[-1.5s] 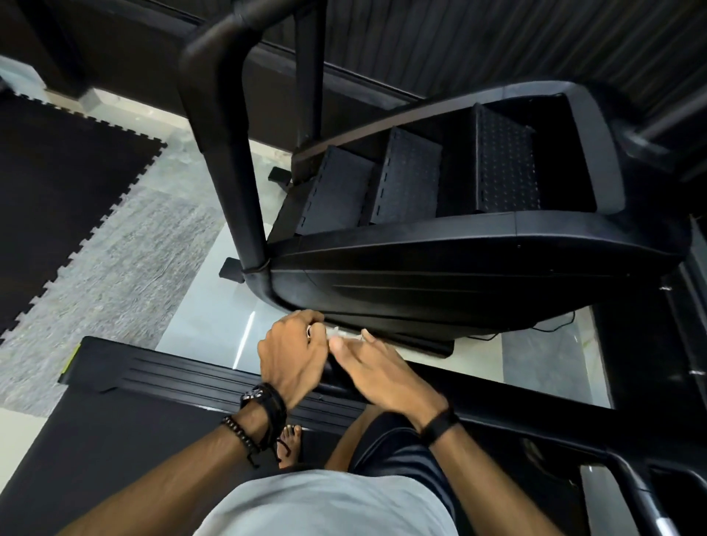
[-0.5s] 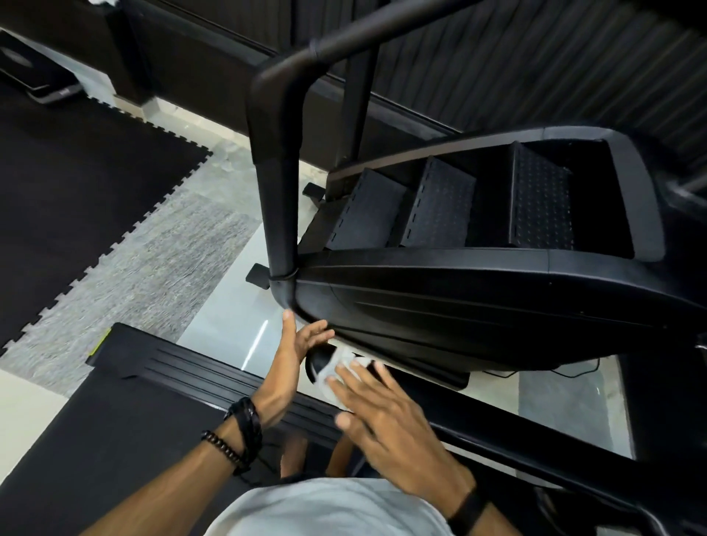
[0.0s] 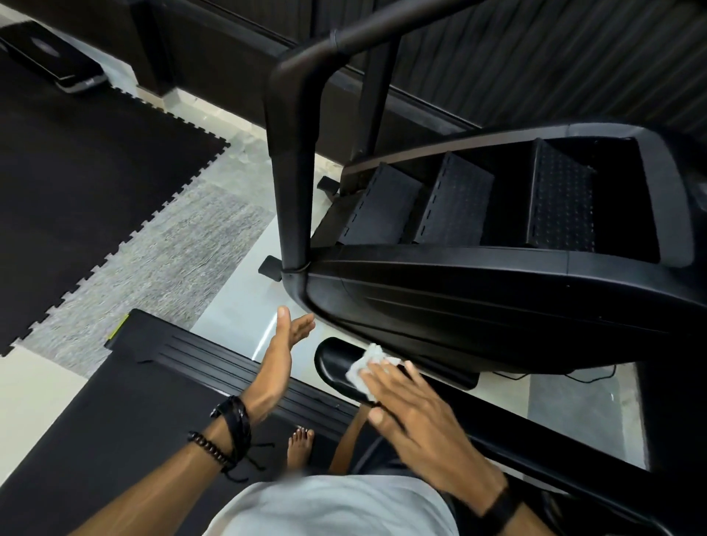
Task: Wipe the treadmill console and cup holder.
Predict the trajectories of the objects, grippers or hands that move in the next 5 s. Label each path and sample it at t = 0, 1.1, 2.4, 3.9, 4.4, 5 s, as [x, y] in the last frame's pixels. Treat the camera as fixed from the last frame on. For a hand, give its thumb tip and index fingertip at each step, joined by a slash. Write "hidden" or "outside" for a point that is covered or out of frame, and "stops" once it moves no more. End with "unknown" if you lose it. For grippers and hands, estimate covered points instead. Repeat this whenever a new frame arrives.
crumpled white wipe: [370, 368] [346, 340] [522, 441] [363, 396] [347, 398] [319, 374]
left hand: [282, 312]/[318, 318] [339, 321]/[327, 303] [377, 363]/[374, 357] [365, 361]/[368, 355] [366, 365]/[373, 354] [358, 379]/[372, 360]
right hand: [370, 397]/[360, 362] [348, 317]/[329, 325] [494, 457]/[518, 431] [343, 381]/[374, 391] [340, 398]/[355, 385] [345, 422]/[339, 366]

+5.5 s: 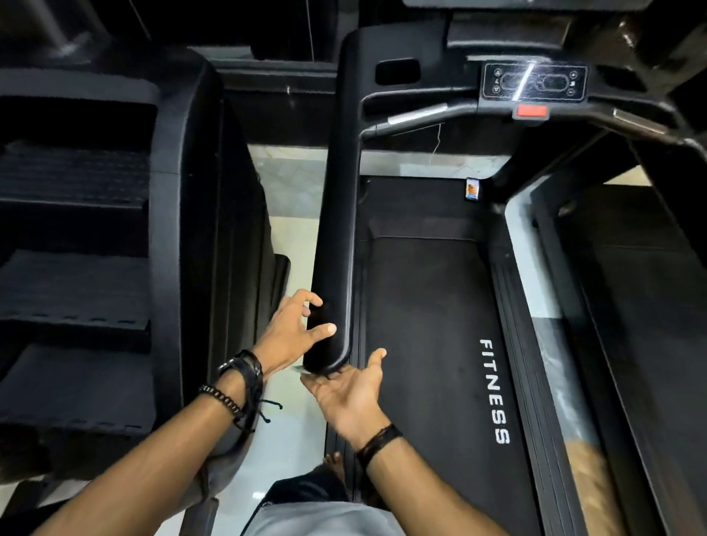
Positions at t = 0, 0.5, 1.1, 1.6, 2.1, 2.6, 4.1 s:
crumpled white wipe: [306, 371] [321, 376] [358, 335] [358, 346] [362, 314] [366, 290] [374, 263]
left hand: [332, 329]/[322, 307] [330, 327]/[334, 291] [331, 328]/[336, 293] [332, 330]/[338, 292] [330, 329]/[338, 292] [339, 328]/[342, 278] [339, 320]/[349, 228]
right hand: [381, 342]/[326, 360] [379, 340]/[319, 357] [378, 320]/[348, 332] [379, 339]/[354, 333] [382, 311]/[359, 297] [377, 296]/[363, 280] [378, 245]/[348, 256]

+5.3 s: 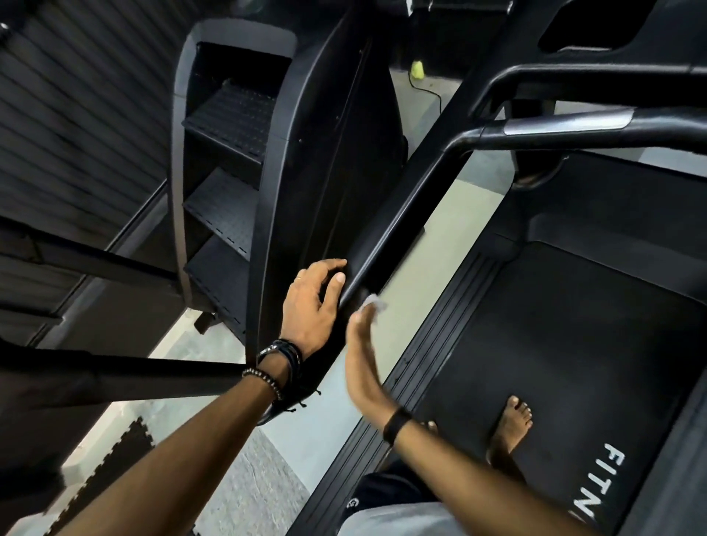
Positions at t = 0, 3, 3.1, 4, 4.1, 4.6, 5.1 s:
crumpled white wipe: [373, 304] hidden [456, 185] [453, 140] [489, 119] outside outside
left hand: [337, 275]/[343, 263] [405, 201]/[388, 198] [405, 200]/[389, 197] [407, 196]/[392, 195] [416, 187]/[404, 186] [637, 38]/[609, 35] outside

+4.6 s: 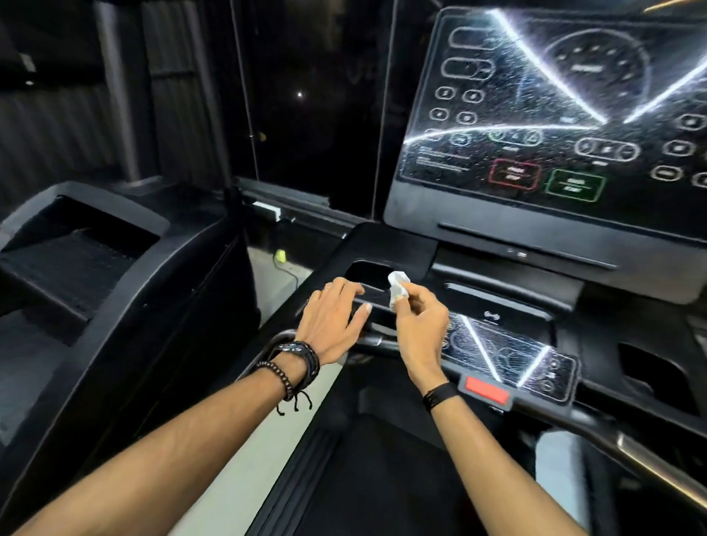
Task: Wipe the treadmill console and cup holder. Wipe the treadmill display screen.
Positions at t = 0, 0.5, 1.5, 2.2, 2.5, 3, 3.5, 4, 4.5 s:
crumpled white wipe: [398, 286] [482, 313] [440, 319] [576, 358] [474, 317] [422, 293] [479, 114] [523, 0] [497, 26]
left hand: [370, 305]/[363, 296] [417, 308]/[416, 307] [417, 310]/[425, 309] [421, 308]/[432, 311] [418, 304]/[430, 306] [401, 277]/[420, 283] [422, 103]/[437, 101] outside [441, 39]/outside
right hand: [403, 295]/[398, 286] [485, 332]/[479, 315] [388, 337]/[430, 316] [540, 360]/[589, 360] [432, 330]/[464, 311] [432, 300]/[424, 283] [501, 111]/[493, 98] [547, 3]/outside [513, 29]/[501, 15]

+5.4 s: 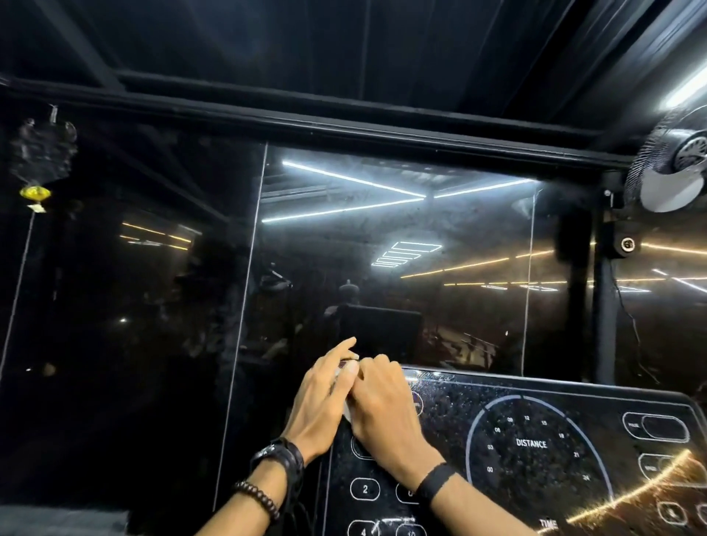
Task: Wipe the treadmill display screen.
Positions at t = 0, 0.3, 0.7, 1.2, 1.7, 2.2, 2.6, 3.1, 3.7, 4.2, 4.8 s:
crumpled white wipe: [348, 407] [345, 413] [354, 377] [349, 385] [346, 399] [332, 448] [317, 487] [355, 445] [330, 514] [353, 459] [360, 472]
left hand: [353, 362]/[359, 339] [343, 355]/[357, 340] [337, 348]/[357, 340] [331, 347]/[357, 341] [327, 349]/[354, 343] [327, 348]/[356, 346] [323, 346]/[359, 349] [351, 367]/[361, 353] [360, 380]/[355, 347] [354, 375]/[354, 348] [362, 372]/[364, 353]
right hand: [350, 373]/[355, 377] [351, 373]/[359, 388] [359, 367]/[362, 377] [361, 371]/[360, 379] [357, 390]/[351, 384] [337, 434]/[332, 443] [348, 448]/[336, 453] [367, 433]/[365, 433] [322, 505]/[341, 488] [349, 480]/[353, 484] [364, 474]/[371, 472]

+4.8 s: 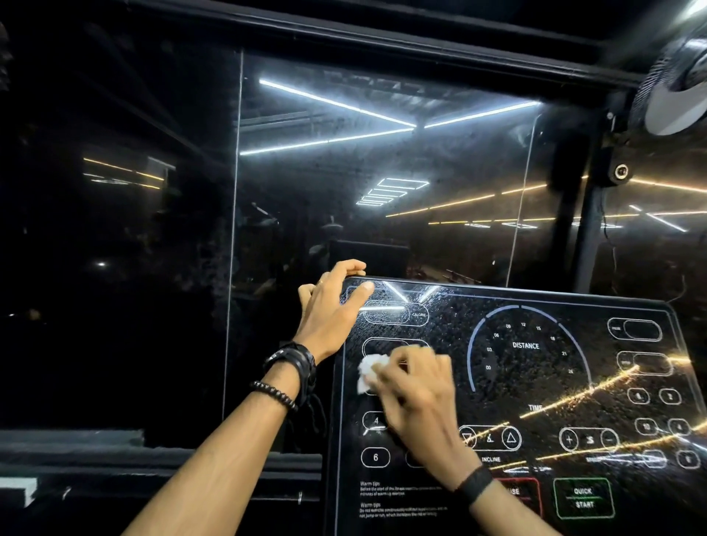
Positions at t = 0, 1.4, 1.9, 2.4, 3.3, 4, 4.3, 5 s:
crumpled white wipe: [371, 374] [432, 366] [401, 424] [401, 362] [419, 292] [415, 299] [393, 296] [428, 294]
left hand: [373, 284]/[372, 268] [383, 280]/[378, 278] [396, 281]/[376, 293] [383, 281]/[381, 280] [381, 282]/[380, 283] stops
right hand: [375, 375]/[382, 373] [430, 380]/[422, 368] [424, 446]/[398, 430] [425, 361]/[409, 352] [425, 297]/[416, 287] [419, 304]/[411, 297] [405, 294]/[396, 292] [433, 295]/[426, 287]

